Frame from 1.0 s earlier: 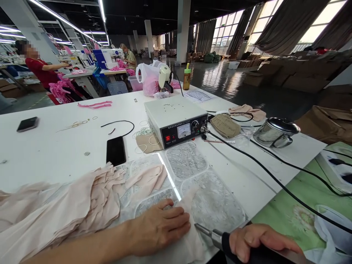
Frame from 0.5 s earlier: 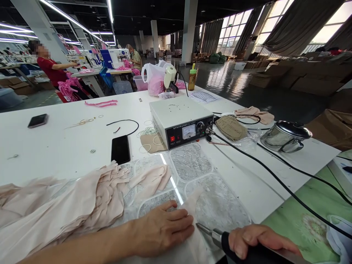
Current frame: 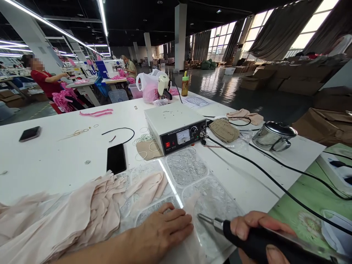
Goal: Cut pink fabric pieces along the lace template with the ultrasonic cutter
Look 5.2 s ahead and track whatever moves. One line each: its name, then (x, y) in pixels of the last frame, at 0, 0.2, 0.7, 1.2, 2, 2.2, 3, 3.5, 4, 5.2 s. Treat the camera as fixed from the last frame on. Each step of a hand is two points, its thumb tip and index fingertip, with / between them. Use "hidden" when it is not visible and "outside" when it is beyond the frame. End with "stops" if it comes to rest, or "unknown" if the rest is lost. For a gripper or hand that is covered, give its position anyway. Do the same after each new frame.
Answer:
black ultrasonic cutter handpiece: hidden (273, 227) (268, 220) (270, 219) (262, 216) (261, 215) (265, 212) (266, 212) (262, 220) (286, 243)
pale pink sheer fabric piece: (184, 248) (179, 241) (178, 234) (177, 236) (177, 238) (177, 238) (177, 238) (176, 239) (176, 241) (182, 245)
left hand: (183, 235)/(194, 229) (183, 220)/(194, 212) (183, 212)/(195, 205) (185, 214)/(195, 209) (184, 216)/(194, 210) (184, 216)/(194, 210) (183, 214)/(193, 212) (181, 217)/(192, 215) (181, 218)/(192, 215) (179, 227)/(193, 225)

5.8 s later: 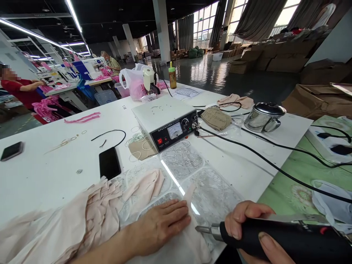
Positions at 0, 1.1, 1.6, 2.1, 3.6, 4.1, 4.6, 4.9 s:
black ultrasonic cutter handpiece: (275, 239) (260, 216) (262, 223) (263, 229) (255, 221) (251, 221) (248, 221) (246, 209)
pale pink sheer fabric piece: (183, 242) (179, 248) (179, 249) (180, 248) (178, 251) (179, 249) (174, 255) (177, 253)
left hand: (181, 227)/(192, 220) (184, 227)/(189, 223) (183, 229)/(188, 225) (183, 232)/(190, 227) (185, 232)/(190, 229) (184, 231)/(191, 228) (184, 232)/(186, 233) (184, 233)/(186, 231)
right hand: (268, 229)/(253, 218) (252, 207)/(245, 197) unknown

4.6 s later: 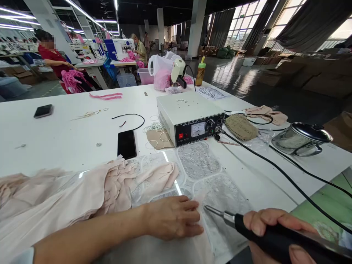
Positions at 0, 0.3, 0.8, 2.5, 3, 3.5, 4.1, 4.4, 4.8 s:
black ultrasonic cutter handpiece: (283, 242) (282, 226) (307, 226) hidden hidden (277, 239) (297, 246) (302, 251) (311, 244)
pale pink sheer fabric piece: (181, 246) (185, 246) (184, 245) (183, 245) (185, 248) (184, 246) (186, 242) stops
right hand: (289, 233)/(282, 220) (265, 215)/(263, 206) (262, 209)/(261, 200) unknown

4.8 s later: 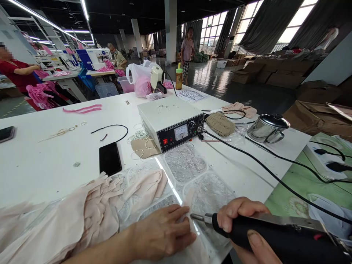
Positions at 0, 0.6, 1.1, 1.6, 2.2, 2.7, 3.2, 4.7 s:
black ultrasonic cutter handpiece: hidden hidden (276, 230) outside outside outside stops
pale pink sheer fabric piece: (184, 251) (184, 251) (183, 249) (178, 255) (173, 249) outside outside outside
pale pink sheer fabric strip: (147, 186) (147, 186) (147, 186) (147, 186) (147, 186) (147, 186) (160, 184) (170, 214)
left hand: (188, 239)/(193, 238) (189, 238)/(192, 237) (188, 239)/(193, 237) (166, 244)/(173, 233) (153, 244)/(154, 255) outside (159, 202)/(157, 191) (163, 227)/(149, 234)
right hand: (255, 229)/(246, 220) (250, 220)/(243, 212) (244, 213)/(239, 208) (282, 219)/(289, 211) (259, 224)/(259, 207) unknown

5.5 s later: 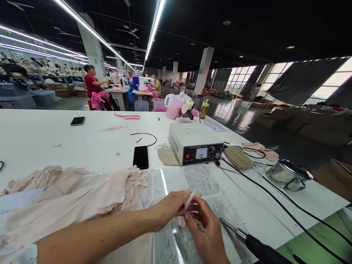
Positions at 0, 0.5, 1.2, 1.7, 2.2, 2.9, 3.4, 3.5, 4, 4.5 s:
pale pink sheer fabric strip: (189, 204) (200, 206) (182, 213) (189, 220) (195, 231) (190, 214) (193, 231) (191, 229) (199, 227) (201, 227)
left hand: (195, 189)/(198, 207) (192, 192)/(198, 196) (168, 206)/(171, 201) (172, 219)/(171, 227) (195, 221)/(199, 220) (186, 209)/(194, 207) (188, 232)/(197, 224) (186, 225)/(196, 217) (200, 225)/(200, 224) (200, 223)/(201, 222)
right hand: (190, 211)/(191, 200) (208, 206)/(200, 207) (212, 219)/(211, 217) (224, 240)/(220, 230) (222, 253)/(216, 244) (221, 251)/(217, 237) (224, 245)/(219, 229) (223, 246)/(218, 231) (225, 239)/(224, 227) (225, 228)/(223, 227)

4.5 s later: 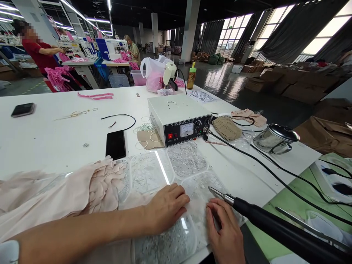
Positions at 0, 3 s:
pale pink sheer fabric strip: (186, 209) (162, 195)
left hand: (184, 207)/(185, 206) (185, 226)/(197, 216)

